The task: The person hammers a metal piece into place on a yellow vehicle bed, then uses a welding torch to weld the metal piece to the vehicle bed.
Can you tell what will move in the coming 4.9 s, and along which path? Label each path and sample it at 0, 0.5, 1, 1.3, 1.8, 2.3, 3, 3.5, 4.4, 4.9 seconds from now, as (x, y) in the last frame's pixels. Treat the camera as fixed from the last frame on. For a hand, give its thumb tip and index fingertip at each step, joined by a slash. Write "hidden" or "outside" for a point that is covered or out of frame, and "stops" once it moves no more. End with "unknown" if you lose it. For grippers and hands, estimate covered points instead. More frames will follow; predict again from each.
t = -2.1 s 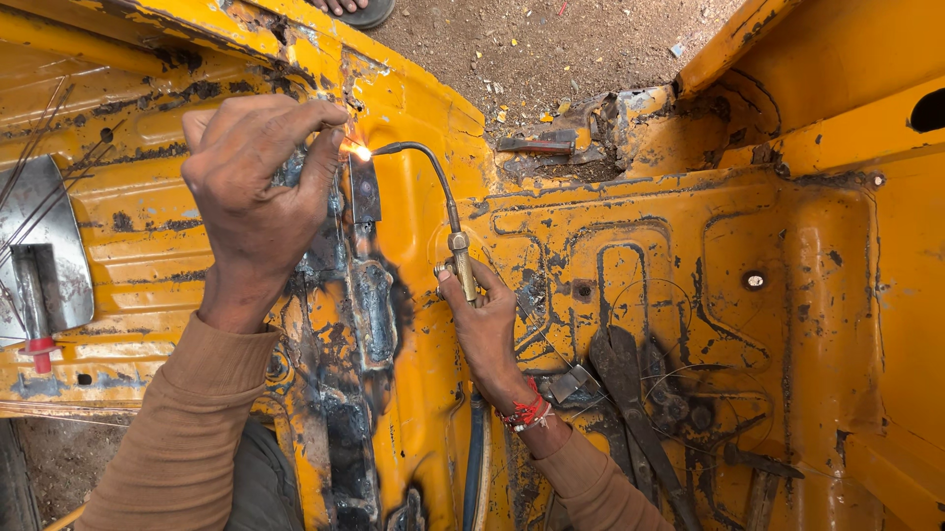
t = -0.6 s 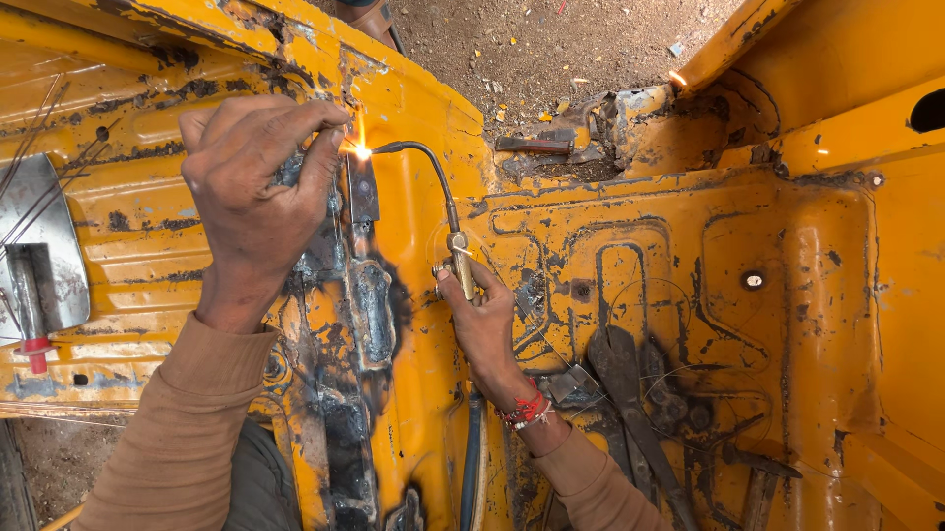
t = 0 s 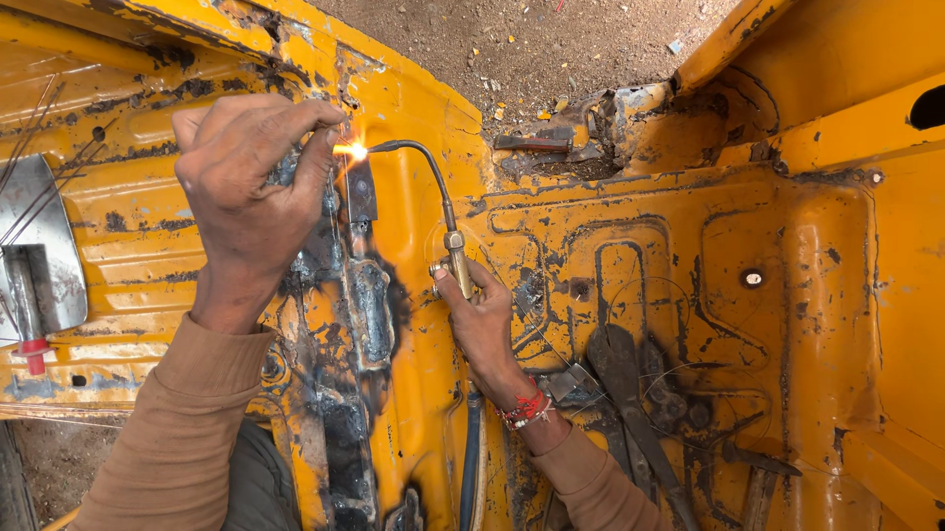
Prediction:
brass gas welding torch with curved neck: (453, 240) (452, 241) (452, 239) (450, 240) (451, 240) (449, 241) (447, 241) (445, 242) (483, 236) (463, 245)
thin metal filler rod: (345, 133) (345, 133) (346, 131) (348, 136) (351, 135) (351, 138) (350, 137) (346, 139) (351, 173) (367, 155)
left hand: (331, 135)/(330, 120) (328, 135)/(331, 123) (327, 136)/(331, 123) (336, 137)/(336, 125) (336, 142)/(341, 129) (332, 144)/(344, 130) (334, 147)/(344, 134) (330, 138)/(340, 130) (342, 194)/(338, 172) (349, 176)/(350, 162)
right hand: (438, 273)/(440, 264) (437, 274)/(439, 266) (438, 271)/(437, 266) (437, 273)/(437, 268) (437, 273)/(438, 266) (437, 273)/(434, 269) (433, 274)/(431, 267) (432, 274)/(427, 270) (465, 270)/(459, 265) (450, 280)/(445, 274)

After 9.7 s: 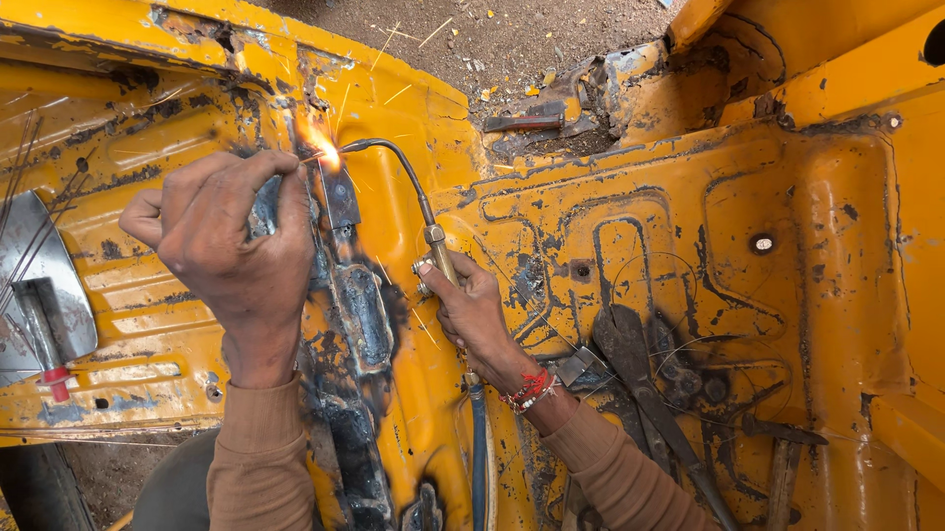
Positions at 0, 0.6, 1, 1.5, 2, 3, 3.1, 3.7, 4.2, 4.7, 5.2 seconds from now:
brass gas welding torch with curved neck: (434, 235) (435, 236) (436, 236) (436, 237) (479, 265) (451, 297) stops
thin metal filler rod: (309, 158) (311, 161) (310, 159) (313, 158) (309, 235) (337, 266) (347, 262) stops
left hand: (293, 182)/(290, 170) (291, 183)/(292, 169) (291, 183)/(292, 169) (297, 181)/(294, 169) (295, 268)/(283, 280) (338, 297)/(339, 308) (340, 298)/(339, 306) (339, 296)/(338, 301) (340, 295)/(339, 300) (337, 294)/(336, 299) (340, 291)/(337, 291)
right hand: (423, 271)/(421, 261) (424, 272)/(424, 258) (424, 271)/(425, 259) (426, 272)/(424, 261) (461, 300)/(461, 290) (440, 334)/(439, 320) stops

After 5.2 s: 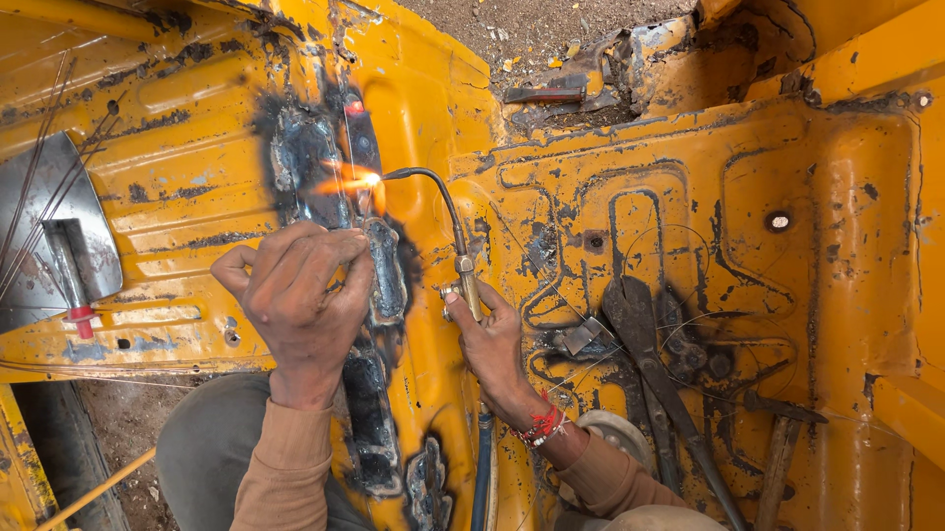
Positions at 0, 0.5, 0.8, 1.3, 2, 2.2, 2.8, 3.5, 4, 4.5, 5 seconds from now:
brass gas welding torch with curved neck: (465, 264) (463, 265) (464, 265) (463, 263) (463, 266) (464, 265) (464, 265) (464, 265) (465, 266) (518, 264) (547, 300)
thin metal filler rod: (369, 211) (370, 210) (368, 211) (369, 207) (367, 207) (368, 206) (367, 207) (369, 208) (372, 207) (357, 225) (339, 264)
left hand: (361, 245)/(360, 244) (362, 240)/(363, 245) (361, 243)/(360, 247) (361, 241)/(359, 243) (360, 239)/(361, 240) (361, 239)/(361, 241) (359, 238)/(360, 240) (364, 235)/(362, 236) (369, 233)/(370, 239) (360, 263)/(361, 256) (187, 419)/(178, 410)
right hand: (450, 298)/(450, 287) (448, 297)/(449, 286) (449, 298)/(451, 285) (448, 298)/(449, 287) (448, 299)/(450, 287) (448, 298)/(450, 285) (448, 299)/(448, 288) (451, 299)/(451, 288) (451, 299)/(452, 288) (494, 300)/(510, 280) (533, 326)/(535, 325)

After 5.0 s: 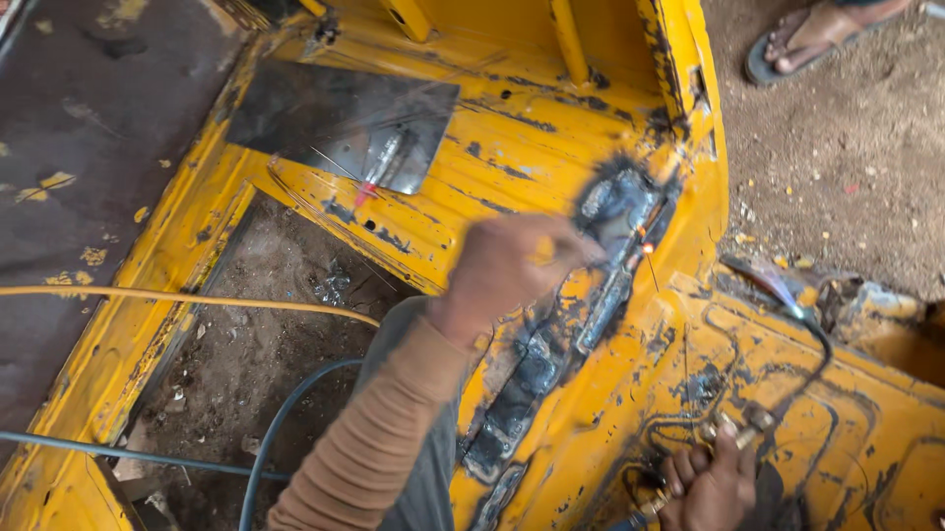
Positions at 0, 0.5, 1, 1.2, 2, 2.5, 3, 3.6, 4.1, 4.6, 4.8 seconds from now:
brass gas welding torch with curved neck: (758, 420) (782, 442) (755, 421) (753, 422) (749, 458) (700, 419) (686, 416) stops
thin metal filler rod: (349, 174) (359, 183) (409, 191) (440, 196) (840, 259) (798, 279) (784, 271) stops
left hand: (578, 262)/(579, 252) (379, 186)/(372, 184) (384, 156)/(376, 154) (395, 150)/(387, 147) (705, 301)/(713, 259) (677, 264)/(679, 243) (665, 287)/(678, 279) (666, 300)/(680, 295) stops
right hand: (725, 428)/(725, 430) (745, 447)/(741, 443) (718, 429)/(710, 441) (716, 432)/(706, 444) (713, 460)/(706, 453) (668, 435)/(664, 428) (659, 427)/(657, 419) stops

